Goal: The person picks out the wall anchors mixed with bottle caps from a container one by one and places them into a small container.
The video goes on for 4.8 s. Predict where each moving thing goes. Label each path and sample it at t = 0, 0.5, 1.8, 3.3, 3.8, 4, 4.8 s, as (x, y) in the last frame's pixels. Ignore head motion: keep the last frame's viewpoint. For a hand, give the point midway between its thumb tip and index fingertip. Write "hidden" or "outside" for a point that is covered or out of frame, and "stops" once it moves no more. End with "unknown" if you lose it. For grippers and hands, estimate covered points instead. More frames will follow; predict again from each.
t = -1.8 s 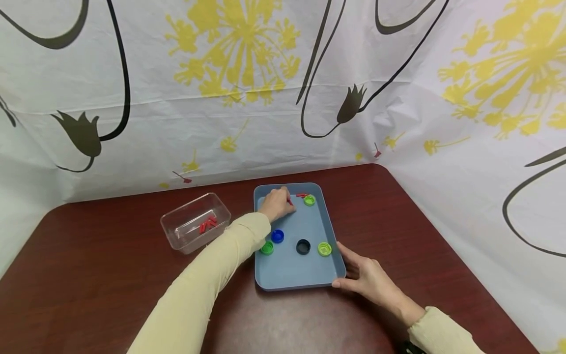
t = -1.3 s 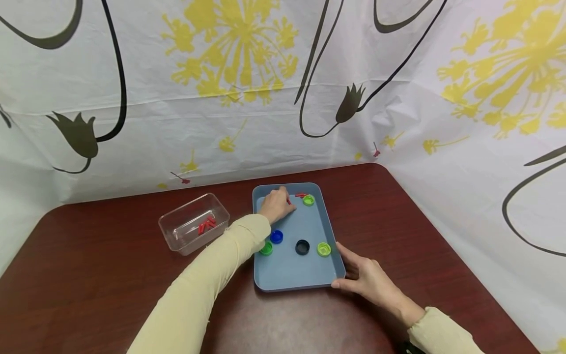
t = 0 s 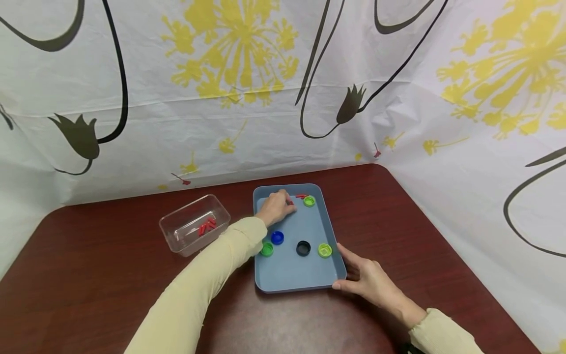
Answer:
left hand: (298, 204) (298, 198) (210, 214) (282, 196) stops

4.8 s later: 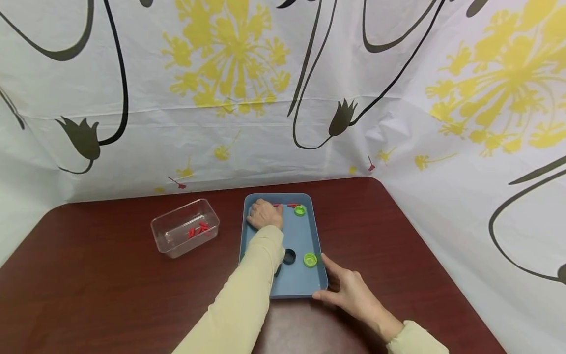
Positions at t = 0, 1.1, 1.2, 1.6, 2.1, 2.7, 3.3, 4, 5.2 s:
red wall anchor: (276, 206) (276, 206) (276, 206) (276, 207) (275, 207) (276, 196) (232, 189) (192, 210) hidden
left hand: (277, 206) (276, 204) (276, 204) (276, 206) (280, 207) (285, 196) (244, 186) (204, 208) (290, 207)

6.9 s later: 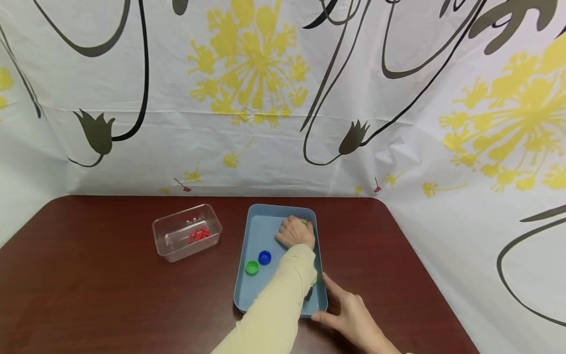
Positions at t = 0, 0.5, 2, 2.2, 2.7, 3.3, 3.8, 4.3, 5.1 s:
red wall anchor: hidden hidden hidden hidden hidden (305, 226) (304, 211) (284, 196) (191, 221)
left hand: (306, 222) (307, 222) (311, 224) (311, 224) (312, 224) (312, 227) (316, 210) (296, 196) (201, 222)

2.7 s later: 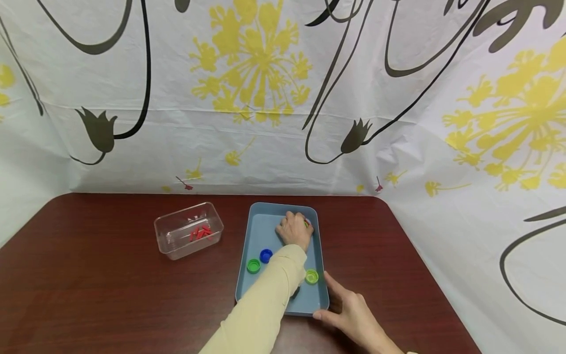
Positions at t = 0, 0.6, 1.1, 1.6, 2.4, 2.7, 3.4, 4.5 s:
red wall anchor: hidden (307, 224) (306, 210) (286, 195) (193, 219) hidden hidden hidden
left hand: (313, 223) (314, 226) (318, 209) (298, 194) (203, 220) (205, 219) (292, 204) (298, 217)

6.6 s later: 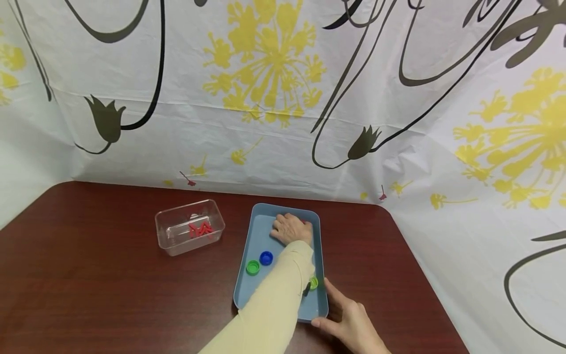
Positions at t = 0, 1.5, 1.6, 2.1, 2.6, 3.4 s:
red wall anchor: (304, 222) (306, 225) (305, 225) (305, 225) (310, 215) (298, 194)
left hand: (302, 221) (308, 226) (308, 226) (311, 227) (319, 217) (311, 196)

